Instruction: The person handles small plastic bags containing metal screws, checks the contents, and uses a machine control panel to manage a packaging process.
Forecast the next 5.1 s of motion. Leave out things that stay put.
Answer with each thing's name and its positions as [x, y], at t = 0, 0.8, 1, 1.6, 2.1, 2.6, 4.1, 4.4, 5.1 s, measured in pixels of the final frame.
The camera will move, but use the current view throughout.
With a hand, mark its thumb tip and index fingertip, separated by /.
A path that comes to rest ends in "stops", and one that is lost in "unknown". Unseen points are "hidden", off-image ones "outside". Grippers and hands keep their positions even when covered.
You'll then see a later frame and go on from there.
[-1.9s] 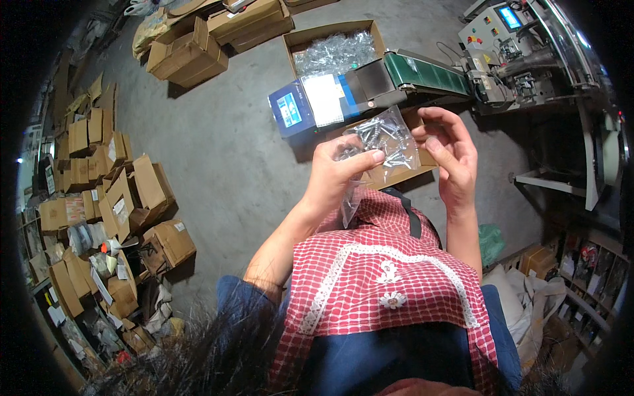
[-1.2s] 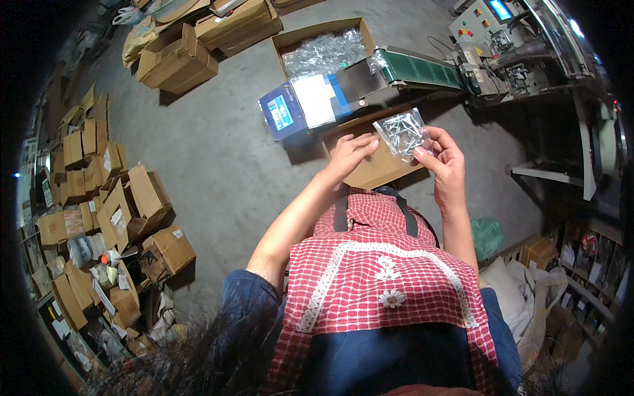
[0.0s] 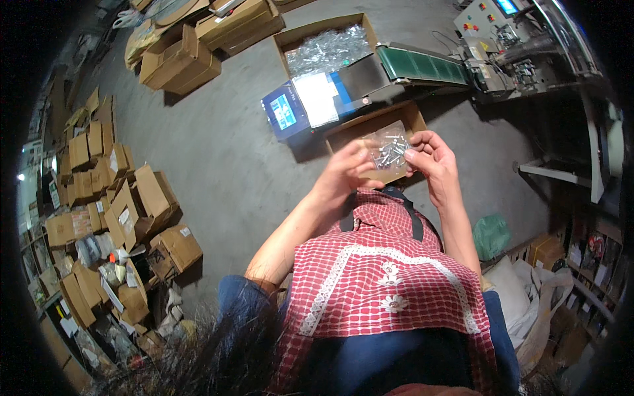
clear plastic bag of screws: [389, 151] [393, 182] [399, 184] [413, 195] [403, 174] [388, 157] [400, 149] [397, 148] [390, 146]
left hand: [369, 155]/[380, 147] [395, 186]/[396, 175] [394, 181]/[397, 174] [393, 184]/[400, 177] [393, 176]/[391, 160] [378, 170]/[376, 143] [396, 172]/[383, 127] [388, 170]/[379, 125] [396, 169]/[376, 121]
right hand: [408, 151]/[411, 140] [409, 181]/[410, 174] [413, 181]/[414, 174] [423, 200]/[427, 194] [424, 186]/[413, 169] [413, 164]/[408, 149] [412, 171]/[422, 137] [408, 174]/[419, 137] [402, 175]/[413, 137]

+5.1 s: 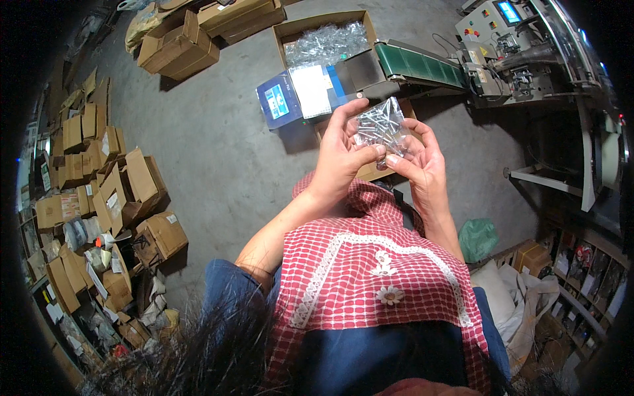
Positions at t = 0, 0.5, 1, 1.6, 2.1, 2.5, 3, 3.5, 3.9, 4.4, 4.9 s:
left hand: [385, 149]/[368, 104] [392, 154]/[372, 104] [378, 150]/[364, 107] [372, 142]/[371, 114] [367, 137]/[370, 110] [369, 141]/[371, 114] [364, 135]/[370, 108] [375, 128]/[355, 100] [377, 131]/[353, 98] [373, 140]/[359, 100] [378, 136]/[359, 100]
right hand: [391, 157]/[403, 122] [396, 150]/[402, 120] [400, 150]/[405, 121] [395, 154]/[401, 123] [394, 148]/[397, 120] [391, 146]/[392, 121] [384, 150]/[385, 122] [396, 137]/[396, 116] [390, 140]/[399, 119] [391, 140]/[401, 116] [402, 133]/[409, 115]

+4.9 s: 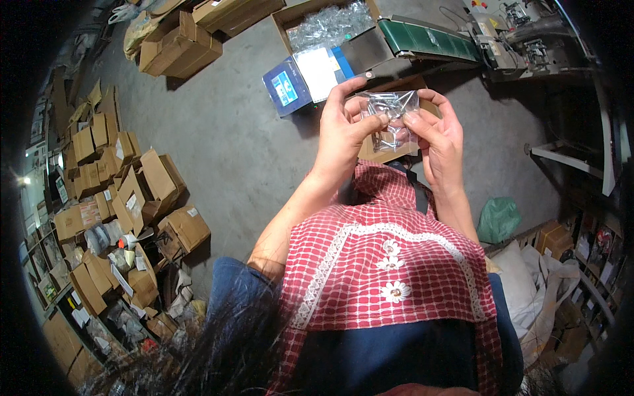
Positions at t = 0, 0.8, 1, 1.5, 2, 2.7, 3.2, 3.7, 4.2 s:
left hand: [386, 119]/[364, 81] [377, 112]/[365, 84] [375, 113]/[363, 85] [373, 111]/[365, 85] [372, 109]/[363, 84] [370, 113]/[365, 89] [377, 106]/[366, 90] [381, 111]/[366, 88] [372, 104]/[367, 90]
right hand: [412, 114]/[419, 94] [398, 125]/[411, 97] [398, 126]/[412, 98] [398, 123]/[410, 96] [402, 121]/[413, 94] [402, 128]/[411, 98] [412, 120]/[419, 93] [418, 117]/[425, 91] [412, 117]/[418, 93]

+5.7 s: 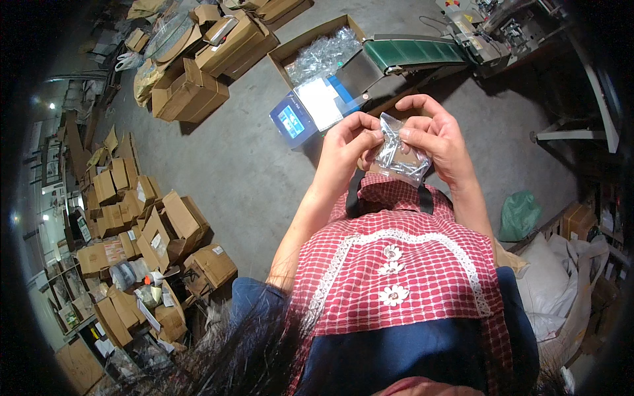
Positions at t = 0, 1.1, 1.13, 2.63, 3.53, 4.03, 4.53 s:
clear plastic bag of screws: [399, 151] [400, 163] [400, 163] [404, 176] [406, 149] [397, 119] [392, 120]
left hand: [378, 133]/[380, 131] [375, 141]/[378, 138] [375, 142]/[378, 138] [383, 146]/[388, 144] [376, 132]/[382, 130] [382, 127]/[377, 112] [385, 129]/[388, 118]
right hand: [405, 132]/[401, 108] [418, 153]/[406, 114] [419, 154]/[407, 115] [415, 150]/[404, 127] [427, 124]/[415, 107] [420, 126]/[420, 84] [418, 131]/[414, 85]

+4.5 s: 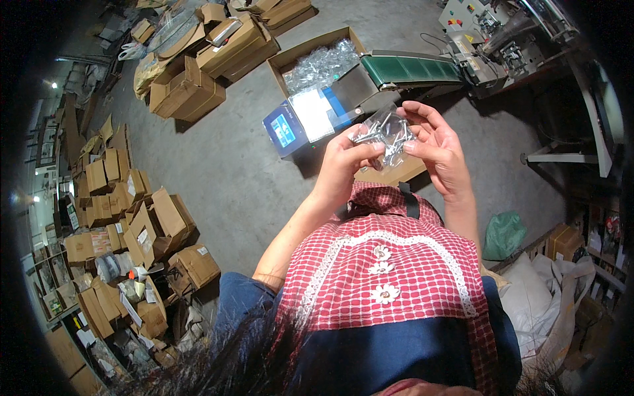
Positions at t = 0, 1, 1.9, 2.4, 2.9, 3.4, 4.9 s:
clear plastic bag of screws: [385, 136] [390, 143] [383, 147] [384, 157] [391, 165] [392, 152] [385, 149]
left hand: [379, 143]/[382, 133] [380, 144]/[387, 138] [381, 148]/[376, 135] [378, 146]/[376, 135] [386, 164]/[386, 160] [376, 152]/[380, 146] [377, 153]/[377, 142]
right hand: [409, 147]/[409, 104] [403, 140]/[405, 112] [400, 145]/[400, 115] [395, 148]/[393, 120] [399, 159]/[393, 145] [401, 144]/[399, 141] [401, 145]/[401, 119]

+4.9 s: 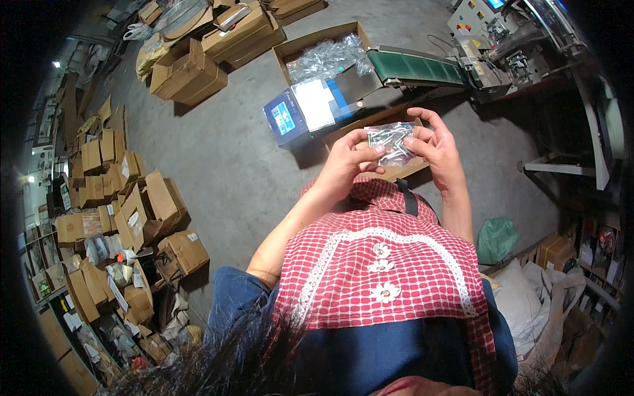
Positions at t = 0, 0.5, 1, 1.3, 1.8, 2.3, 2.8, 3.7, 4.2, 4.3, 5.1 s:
clear plastic bag of screws: [391, 143] [391, 151] [383, 144] [384, 145] [378, 144] [372, 142] [385, 143] [398, 145] [388, 141] stops
left hand: [383, 146]/[382, 135] [379, 148]/[381, 144] [384, 153]/[378, 139] [384, 150]/[380, 137] [378, 150]/[370, 131] [382, 152]/[370, 132] [373, 138]/[373, 125] [380, 142]/[385, 136] [373, 133]/[383, 129] [375, 138]/[382, 127] [376, 146]/[371, 123]
right hand: [408, 140]/[409, 114] [404, 150]/[406, 124] [402, 151]/[404, 126] [402, 147]/[405, 121] [394, 149]/[399, 120] [392, 148]/[396, 117] [400, 142]/[402, 115] [402, 148]/[404, 116] [410, 133]/[405, 113] [413, 130]/[407, 113] [415, 141]/[412, 113]

